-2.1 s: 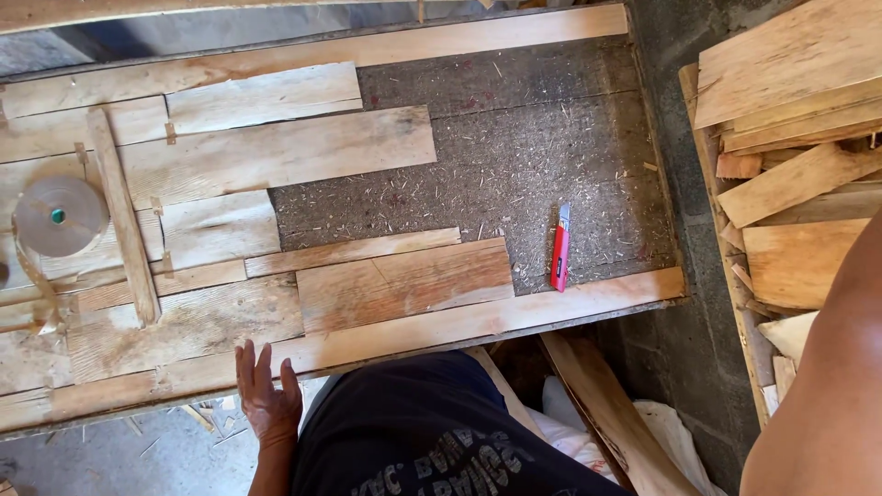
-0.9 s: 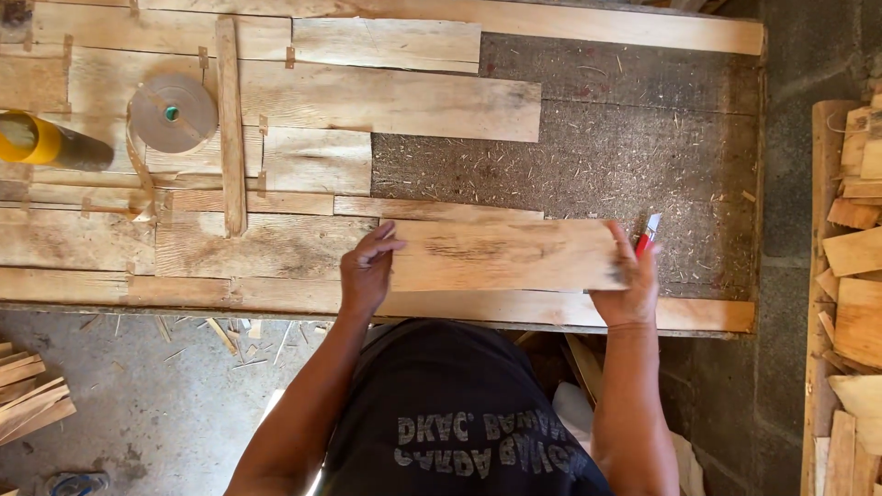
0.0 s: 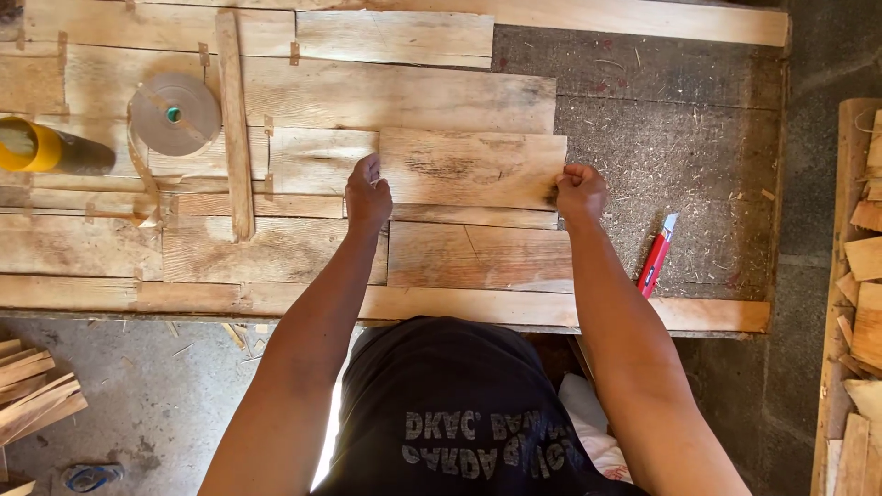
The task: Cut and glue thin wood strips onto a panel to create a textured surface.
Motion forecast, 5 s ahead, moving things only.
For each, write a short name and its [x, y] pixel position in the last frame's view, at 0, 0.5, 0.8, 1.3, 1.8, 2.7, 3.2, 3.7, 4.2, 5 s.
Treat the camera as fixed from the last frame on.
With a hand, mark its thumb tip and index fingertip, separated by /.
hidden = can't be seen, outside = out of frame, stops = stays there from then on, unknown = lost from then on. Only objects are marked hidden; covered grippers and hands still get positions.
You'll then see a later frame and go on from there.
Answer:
short wide pale veneer piece with dark stains: [471, 169] [472, 167] [474, 170] [478, 166] [475, 166] [477, 160] [554, 155] [665, 127] [652, 119] [646, 114]
left hand: [381, 180]/[374, 155] [379, 177]/[374, 152] [377, 181]/[376, 156] [372, 182]/[377, 152] [375, 182]/[377, 148] [379, 175]/[375, 147] [450, 177]/[436, 154] [454, 203]/[452, 187] [432, 217]/[430, 207] [433, 224]/[429, 214]
right hand: [559, 176]/[564, 169] [559, 177]/[561, 171] [560, 178]/[563, 172] [565, 174]/[567, 170] [564, 177]/[564, 171] [570, 172]/[570, 165] [618, 178]/[618, 172] [659, 152]/[655, 151] [653, 143]/[653, 149] [647, 138]/[649, 144]

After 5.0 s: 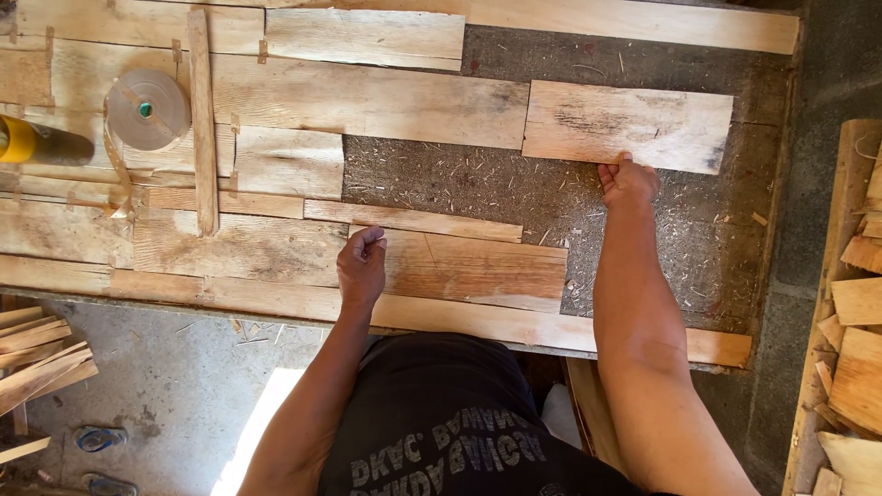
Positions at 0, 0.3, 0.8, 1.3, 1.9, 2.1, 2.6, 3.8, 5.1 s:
short wide pale veneer piece with dark stains: [627, 127] [628, 124] [632, 122] [632, 119] [629, 118] [627, 119] [633, 120] [670, 150] [678, 144]
left hand: [382, 241]/[380, 230] [381, 243]/[379, 233] [380, 246]/[377, 233] [381, 246]/[378, 235] [380, 247]/[377, 236] [380, 248]/[377, 237] [376, 250]/[372, 239] [393, 269]/[393, 252] [344, 288]/[344, 278]
right hand: [626, 154]/[631, 158] [627, 152]/[636, 158] [631, 150]/[639, 158] [629, 147]/[629, 152] [626, 148]/[628, 153] [624, 148]/[625, 152] [631, 148]/[628, 151] [677, 180]/[668, 172] [676, 184]/[679, 179]

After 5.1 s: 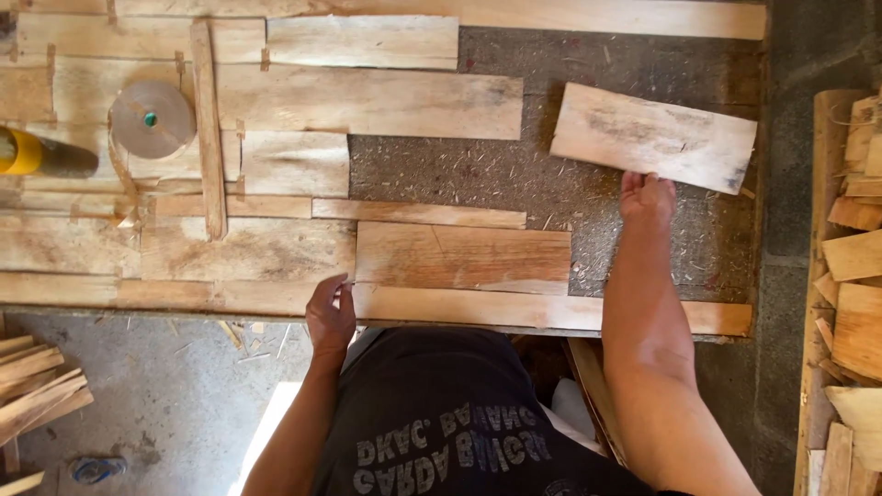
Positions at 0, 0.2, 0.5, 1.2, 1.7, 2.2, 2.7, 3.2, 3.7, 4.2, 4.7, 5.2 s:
short wide pale veneer piece with dark stains: [653, 138] [645, 142] [635, 129] stops
narrow thin veneer strip: [419, 214] [419, 214] [419, 214] [437, 216] [430, 210] stops
left hand: [346, 285]/[346, 275] [347, 276]/[343, 265] [361, 254]/[339, 227] [365, 242]/[344, 213] [375, 258]/[360, 227] [390, 271]/[378, 240] [390, 271]/[378, 240] [356, 264]/[333, 237] [327, 257]/[300, 235] [314, 250]/[286, 229] [310, 248]/[271, 229] [310, 246]/[273, 226]
right hand: [654, 175]/[656, 170] [647, 179]/[653, 172] [557, 209]/[557, 206] [547, 218]/[549, 215] [595, 232]/[594, 227] [593, 248]/[594, 244] [592, 248]/[592, 244] [596, 228]/[597, 226] [450, 89]/[454, 81] outside outside outside

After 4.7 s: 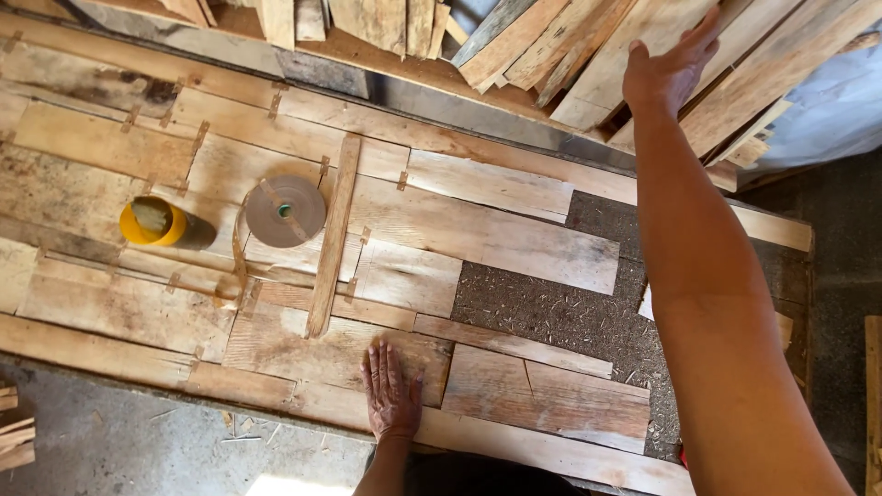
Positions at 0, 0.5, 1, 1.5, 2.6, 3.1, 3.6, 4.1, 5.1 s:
long pale veneer strip: [620, 58] [648, 44] [643, 52] [571, 181] [616, 334] [609, 332] [608, 335] [592, 329] [582, 324]
left hand: [421, 373]/[389, 346] [421, 370]/[391, 343] [417, 372]/[388, 346] [425, 372]/[401, 346] [426, 370]/[401, 345] [428, 370]/[404, 345] [429, 371]/[404, 345] [465, 344]/[463, 326] [470, 343]/[468, 318]
right hand: [638, 54]/[712, 8] [634, 23]/outside [620, 40]/outside [591, 225]/[633, 152] [615, 355]/[598, 306] [609, 360]/[592, 308] [608, 364]/[593, 309] [678, 360]/[699, 342] [699, 369]/[719, 359]

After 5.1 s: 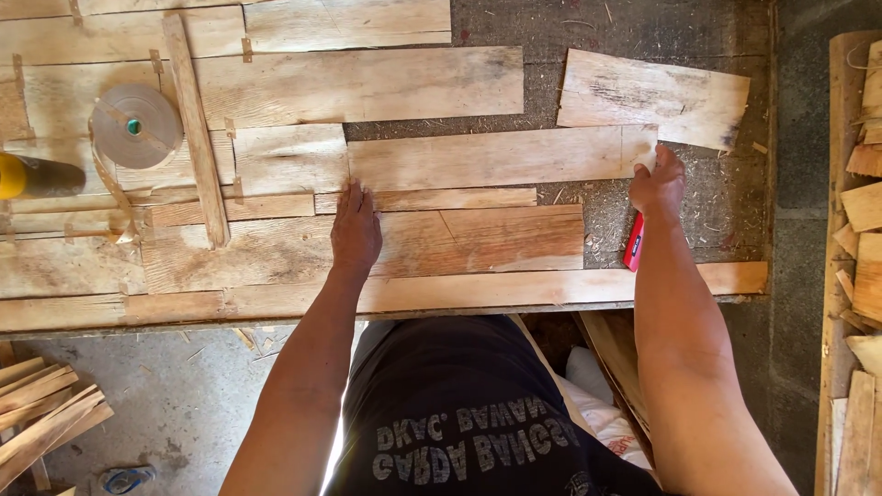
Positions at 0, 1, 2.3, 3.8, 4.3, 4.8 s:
left hand: [376, 213]/[366, 188] [373, 214]/[366, 190] [380, 230]/[361, 205] [379, 233]/[361, 207] [382, 233]/[363, 206] [429, 249]/[417, 217]
right hand: [637, 168]/[660, 150] [630, 185]/[650, 166] [537, 201]/[540, 199] [530, 204]/[537, 197] stops

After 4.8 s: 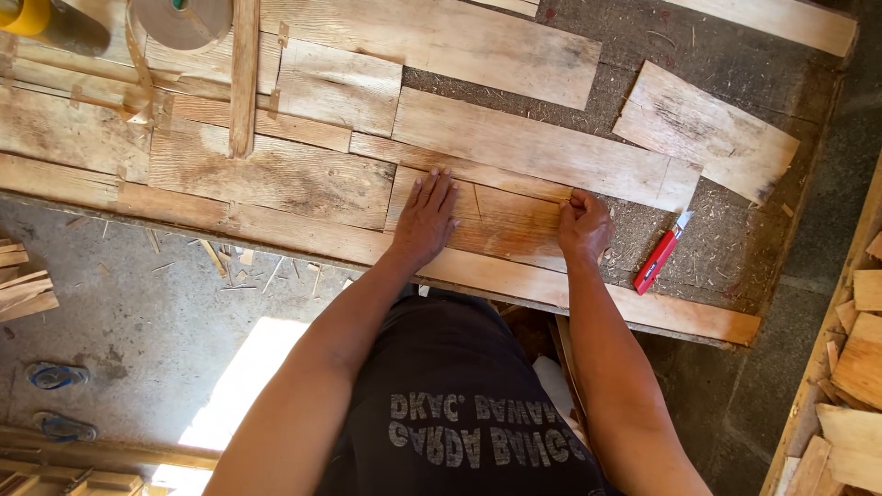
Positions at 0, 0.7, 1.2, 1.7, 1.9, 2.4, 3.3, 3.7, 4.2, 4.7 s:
red utility knife: [660, 254] [660, 254] [660, 254] [660, 254] [660, 254] [660, 254] [673, 253] [690, 246] [593, 226] [150, 108]
left hand: [457, 218]/[454, 182] [465, 216]/[463, 180] [464, 216]/[464, 178] [465, 215]/[463, 178] [466, 216]/[464, 178] [465, 215]/[463, 178] [448, 229]/[437, 193] [304, 201]/[287, 189] [137, 117]/[127, 110] [163, 110]/[166, 100]
right hand: [564, 203]/[574, 195] [623, 245]/[637, 227] [636, 257]/[650, 245] [615, 255]/[611, 243] [638, 260]/[640, 247] [634, 247]/[644, 236] [670, 241]/[708, 230] [712, 234]/[722, 233] [648, 212]/[626, 207] [294, 137]/[296, 109]

